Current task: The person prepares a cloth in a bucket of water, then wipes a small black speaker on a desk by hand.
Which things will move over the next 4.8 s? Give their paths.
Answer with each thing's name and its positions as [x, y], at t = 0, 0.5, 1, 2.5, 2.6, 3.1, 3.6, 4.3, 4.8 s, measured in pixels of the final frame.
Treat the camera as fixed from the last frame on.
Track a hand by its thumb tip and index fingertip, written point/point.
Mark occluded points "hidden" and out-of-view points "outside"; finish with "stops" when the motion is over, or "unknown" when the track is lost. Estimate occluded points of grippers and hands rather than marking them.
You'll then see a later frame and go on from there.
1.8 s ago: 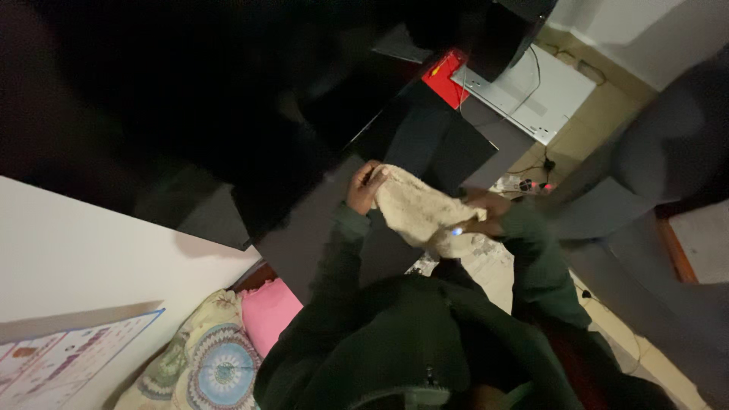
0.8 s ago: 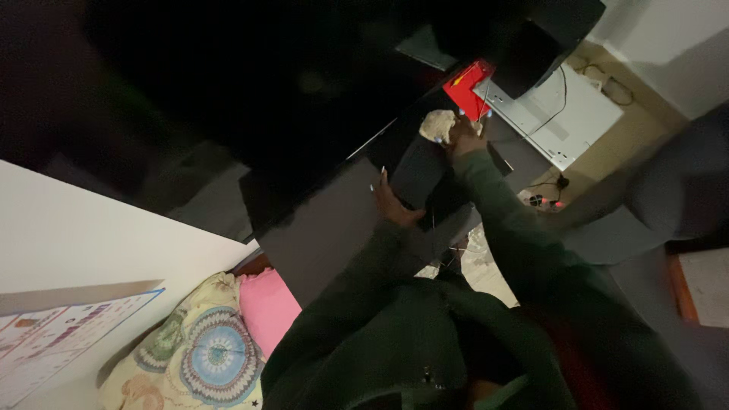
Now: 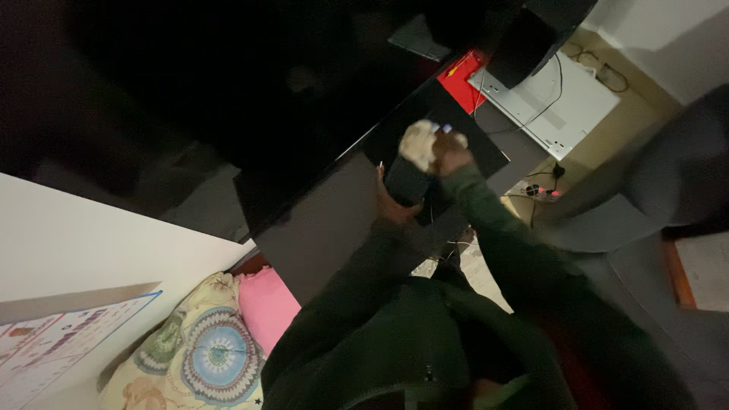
beige cloth: [424, 143] [404, 183] [446, 118] [431, 142] [395, 179] [442, 116] [439, 141] [452, 109] [408, 166]
small black speaker: [419, 167] [429, 150] [422, 163] [417, 171] [430, 155] [419, 165] [420, 165] [424, 163] [431, 149]
right hand: [433, 162]/[436, 142] [415, 200]/[417, 180] [453, 126]/[464, 115] [437, 149]/[443, 134] [410, 180]/[412, 165] [446, 129]/[447, 117] [437, 172]/[439, 156] [454, 118]/[457, 102] [422, 175]/[421, 163]

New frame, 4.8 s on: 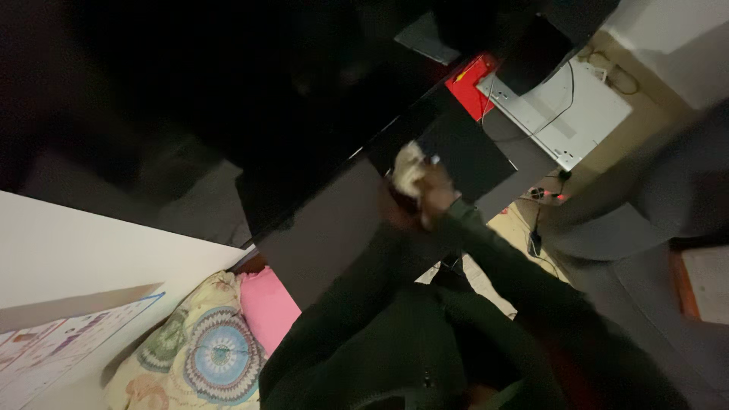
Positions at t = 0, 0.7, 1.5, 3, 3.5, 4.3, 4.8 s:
beige cloth: [410, 170] [459, 124] [457, 123] [517, 134] [410, 172] [422, 156] [474, 128]
small black speaker: [434, 154] [424, 166] [426, 166] [443, 170] [455, 160] [453, 156] [440, 169]
left hand: [423, 201]/[389, 172] [426, 210]/[384, 176] [383, 171]/[404, 194] [429, 214]/[392, 162] [431, 202]/[394, 160] [430, 200]/[396, 161] [429, 194]/[398, 161]
right hand: [424, 179]/[424, 167] [466, 124]/[472, 113] [451, 118]/[464, 116] [533, 128]/[525, 126] [398, 198]/[401, 192] [420, 167]/[422, 164] [467, 140]/[468, 140]

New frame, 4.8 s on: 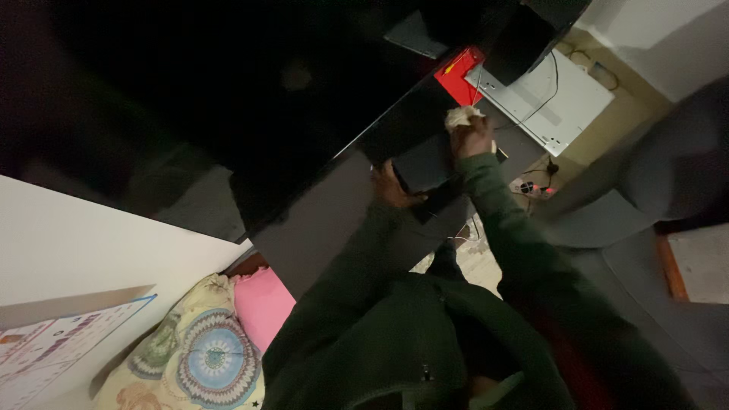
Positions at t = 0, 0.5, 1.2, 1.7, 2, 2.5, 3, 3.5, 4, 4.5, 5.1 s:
beige cloth: [464, 120] [455, 123] [469, 120] [409, 151] [420, 159] [530, 130] [461, 136] [493, 115] [489, 118] [439, 140] [440, 139]
small black speaker: [432, 162] [428, 162] [435, 158] [449, 148] [456, 146] [450, 157] [439, 162] [444, 161] [445, 159] [430, 164] [426, 166]
left hand: [422, 187]/[390, 155] [424, 192]/[394, 152] [430, 191]/[400, 149] [424, 180]/[403, 153] [427, 183]/[400, 151] [432, 194]/[399, 149] [433, 193]/[412, 145] [431, 195]/[409, 147] [432, 194]/[410, 145] [425, 199]/[388, 155] [425, 194]/[392, 154]
right hand: [457, 131]/[459, 131] [443, 146]/[448, 136] [466, 132]/[467, 133] [407, 172]/[410, 171] [415, 182]/[418, 178] [529, 131]/[538, 125] [450, 154]/[455, 154] [483, 127]/[491, 124] [488, 115]/[494, 111] [438, 152]/[440, 146] [447, 147]/[445, 142]

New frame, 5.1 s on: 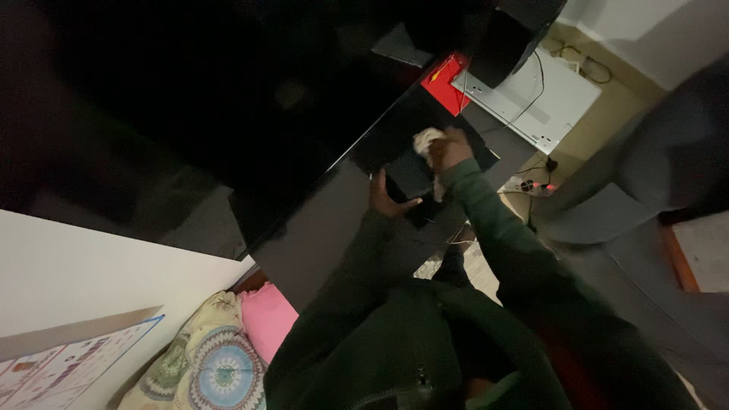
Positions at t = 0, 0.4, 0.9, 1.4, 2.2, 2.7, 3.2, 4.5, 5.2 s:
beige cloth: [428, 145] [432, 145] [397, 176] [463, 127] [466, 121] [402, 172] [421, 150] [446, 138] [417, 155]
small black speaker: [418, 172] [421, 172] [442, 156] [427, 165] [430, 165] [444, 155] [444, 151] [428, 167] [440, 156]
left hand: [419, 199]/[384, 163] [419, 201]/[385, 164] [415, 186]/[402, 169] [420, 198]/[390, 157] [424, 201]/[388, 161] [423, 199]/[388, 162] [421, 201]/[385, 163] [428, 198]/[394, 163] [427, 197]/[395, 161]
right hand: [436, 152]/[434, 148] [437, 144]/[438, 142] [402, 191]/[402, 186] [459, 140]/[465, 130] [463, 128]/[467, 117] [400, 194]/[401, 189] [421, 167]/[419, 162] [435, 150]/[441, 153] [417, 181]/[417, 180]

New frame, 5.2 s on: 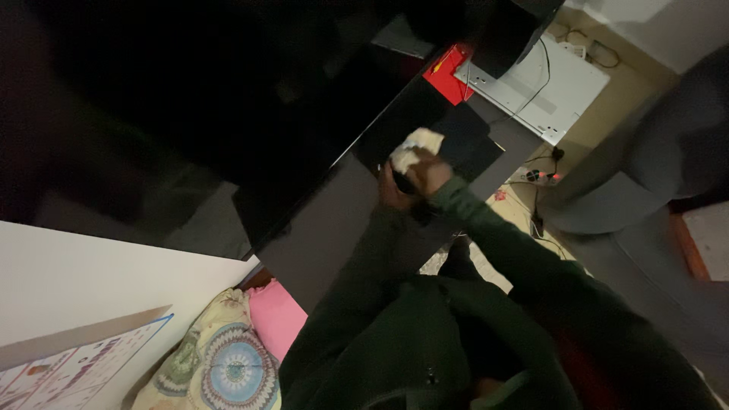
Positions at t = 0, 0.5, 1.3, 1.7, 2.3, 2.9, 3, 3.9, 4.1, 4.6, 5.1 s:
beige cloth: [417, 149] [470, 123] [457, 139] [416, 154] [462, 113] [450, 130] [466, 113] [491, 172] [487, 181] [492, 171] [486, 160]
small black speaker: [441, 149] [433, 155] [431, 157] [445, 148] [431, 158] [428, 161] [427, 159] [459, 141] [459, 143] [445, 131] [452, 137]
left hand: [428, 190]/[395, 155] [429, 192]/[396, 154] [429, 195]/[396, 155] [428, 192]/[395, 154] [431, 195]/[398, 157] [429, 193]/[396, 159] [428, 191]/[392, 156] [480, 175]/[438, 120] [475, 173]/[440, 118] [460, 160]/[414, 114] [452, 175]/[410, 133]
right hand: [417, 175]/[417, 174] [462, 137]/[466, 132] [460, 157]/[460, 160] [417, 177]/[411, 172] [460, 117]/[462, 118] [444, 141]/[444, 138] [463, 125]/[468, 112] [489, 168]/[492, 168] [489, 176]/[491, 176] [493, 166]/[495, 164] [481, 156]/[496, 145]

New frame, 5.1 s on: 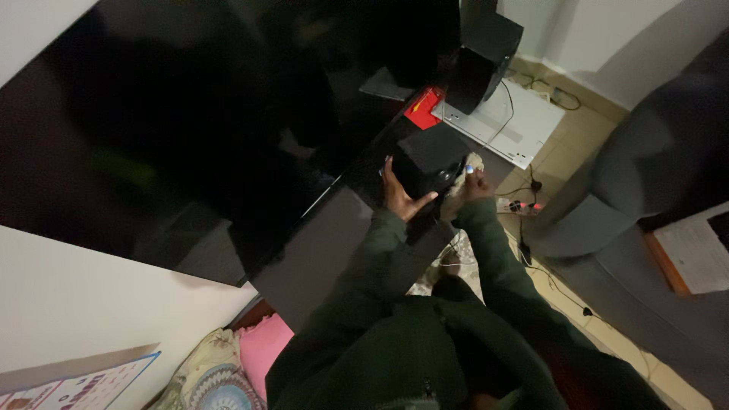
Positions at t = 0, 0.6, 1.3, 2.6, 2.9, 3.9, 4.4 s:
beige cloth: [464, 182] [448, 179] [422, 168] [389, 179] [395, 180] [426, 169] [414, 158]
small black speaker: [431, 161] [409, 176] [409, 182] [406, 182] stops
left hand: [433, 195]/[393, 158] [418, 209]/[375, 175] [425, 208]/[378, 171] [387, 182]/[397, 166] [375, 175]/[399, 167] [415, 208]/[375, 172] [414, 209]/[377, 172]
right hand: [459, 178]/[472, 168] [454, 170]/[455, 179] [422, 178]/[428, 171] [404, 202]/[404, 197] [406, 203]/[404, 195] [429, 191]/[429, 184] [416, 167]/[413, 159]

